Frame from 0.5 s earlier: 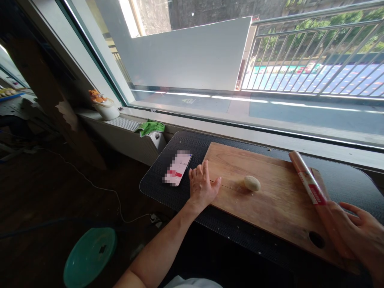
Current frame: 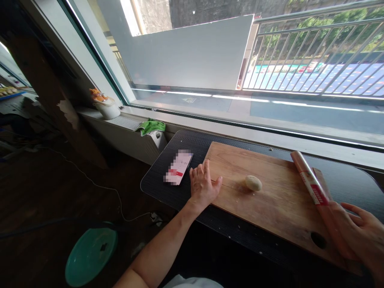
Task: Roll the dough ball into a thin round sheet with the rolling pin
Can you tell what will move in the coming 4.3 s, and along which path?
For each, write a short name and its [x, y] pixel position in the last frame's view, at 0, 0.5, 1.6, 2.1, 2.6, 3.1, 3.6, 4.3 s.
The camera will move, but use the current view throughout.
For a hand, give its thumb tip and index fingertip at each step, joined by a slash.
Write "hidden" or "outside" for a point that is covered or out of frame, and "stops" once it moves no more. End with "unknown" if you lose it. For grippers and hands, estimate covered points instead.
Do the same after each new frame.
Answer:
pale dough: [253, 183] [253, 183] hidden hidden hidden hidden [243, 174] [249, 181]
right hand: [329, 205]/[336, 205] [339, 202]/[344, 203] [240, 176]/[237, 163] [226, 186]/[222, 164] [230, 180]/[223, 160] [242, 174]/[238, 161] [236, 177]/[237, 163] [250, 184]/[244, 177]

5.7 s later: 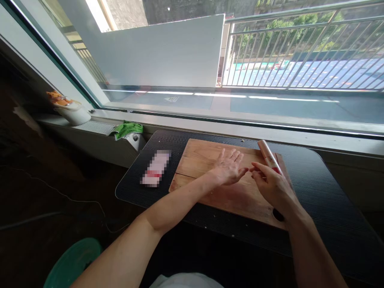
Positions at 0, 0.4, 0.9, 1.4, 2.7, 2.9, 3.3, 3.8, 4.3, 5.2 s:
wooden rolling pin with red label: [276, 170] [276, 170] [281, 178] [277, 176] [223, 165] [223, 164] [225, 167] [224, 164] [224, 162] [223, 161]
left hand: [248, 166]/[245, 155] [247, 170]/[240, 155] [242, 163]/[237, 152] [206, 138]/[211, 139] [216, 153]/[215, 145] [217, 153]/[216, 145] [213, 153]/[210, 147] [211, 150]/[209, 144] [212, 150]/[209, 142] [211, 149]/[207, 140]
right hand: [252, 170]/[246, 166] [270, 172]/[266, 164] [279, 176]/[279, 172] [268, 176]/[267, 174] [227, 156]/[225, 150] [226, 157]/[225, 151] [233, 154]/[233, 150] [231, 153]/[233, 150] stops

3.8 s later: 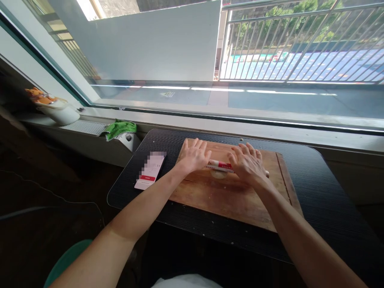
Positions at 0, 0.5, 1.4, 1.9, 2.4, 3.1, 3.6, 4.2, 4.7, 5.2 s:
left hand: [209, 150]/[206, 144] [210, 150]/[207, 142] [209, 149]/[205, 139] [211, 149]/[206, 139] [211, 149]/[206, 138] [210, 157]/[206, 145] [212, 158]/[208, 146] [213, 151]/[209, 144] [213, 150]/[210, 142] [213, 171]/[216, 175]
right hand: [230, 153]/[232, 149] [230, 153]/[232, 147] [229, 151]/[231, 148] [229, 153]/[230, 150] [229, 154]/[229, 152] [227, 166]/[230, 156] [231, 166]/[231, 158] [228, 152]/[229, 150] [231, 152]/[231, 150] [237, 172]/[237, 171]

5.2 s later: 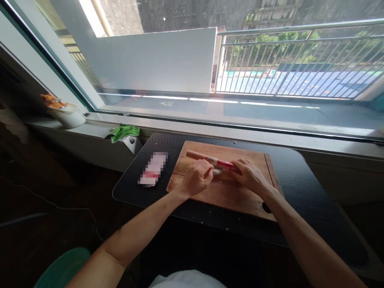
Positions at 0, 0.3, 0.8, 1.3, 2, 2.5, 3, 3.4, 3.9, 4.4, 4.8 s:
wooden rolling pin with red label: [224, 165] [235, 162] [239, 163] [239, 163] [239, 163] [239, 163] [236, 164] [222, 166] [222, 161] [222, 165] [220, 162]
left hand: [210, 167]/[212, 171] [216, 163]/[216, 160] [217, 165]/[215, 166] [225, 166]/[221, 172] [217, 167]/[213, 171] [221, 165]/[218, 169] [213, 179]/[214, 175] [212, 184]/[215, 176] [213, 186]/[215, 177] [213, 186]/[215, 177] [204, 157]/[208, 154]
right hand: [231, 169]/[231, 169] [242, 169]/[243, 170] [227, 168]/[228, 174] [227, 162]/[225, 174] [219, 167]/[224, 177] [225, 167]/[226, 177] [237, 168]/[237, 169] [221, 158]/[220, 162] [217, 150]/[216, 154] [216, 152]/[215, 151] [217, 151]/[214, 149]

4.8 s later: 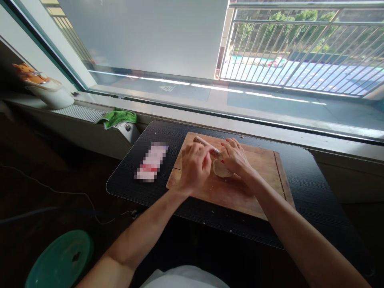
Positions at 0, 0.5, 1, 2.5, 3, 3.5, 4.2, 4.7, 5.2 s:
wooden rolling pin with red label: [226, 158] [227, 167] [226, 158] [225, 168] [224, 163] [224, 162] [224, 167] [223, 164] [223, 161]
left hand: [210, 153]/[215, 149] [211, 151]/[210, 152] [218, 137]/[214, 127] [220, 157]/[218, 146] [221, 146]/[218, 136] [222, 143]/[218, 133] [220, 153]/[217, 142] [220, 151]/[217, 141] [221, 147]/[217, 138]
right hand: [224, 146]/[220, 143] [243, 162]/[238, 160] [239, 147]/[238, 143] [230, 160]/[229, 153] [229, 152]/[229, 146] [230, 149]/[231, 143] [228, 158]/[228, 150] [228, 156]/[228, 148] [229, 153]/[229, 146]

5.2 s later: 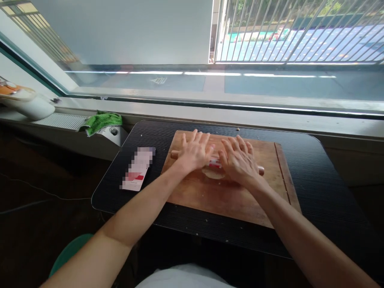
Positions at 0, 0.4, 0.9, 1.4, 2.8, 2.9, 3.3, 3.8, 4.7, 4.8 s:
wooden rolling pin with red label: [215, 162] [215, 165] [221, 160] [244, 155] [221, 162] [220, 170] [224, 166] [223, 164] [225, 162] [224, 170]
left hand: [212, 146]/[208, 134] [211, 151]/[207, 138] [204, 144]/[208, 150] [214, 161]/[210, 163] [212, 142]/[210, 133] [213, 150]/[211, 139] [214, 144]/[209, 134] [214, 142]/[209, 131] [215, 138]/[209, 128] [215, 144]/[210, 133]
right hand: [222, 151]/[222, 142] [220, 158]/[220, 147] [228, 162]/[225, 158] [253, 168]/[253, 168] [224, 144]/[226, 139] [224, 153]/[225, 147] [227, 144]/[228, 140] [228, 146]/[227, 144] [229, 145]/[229, 144] [227, 152]/[229, 146]

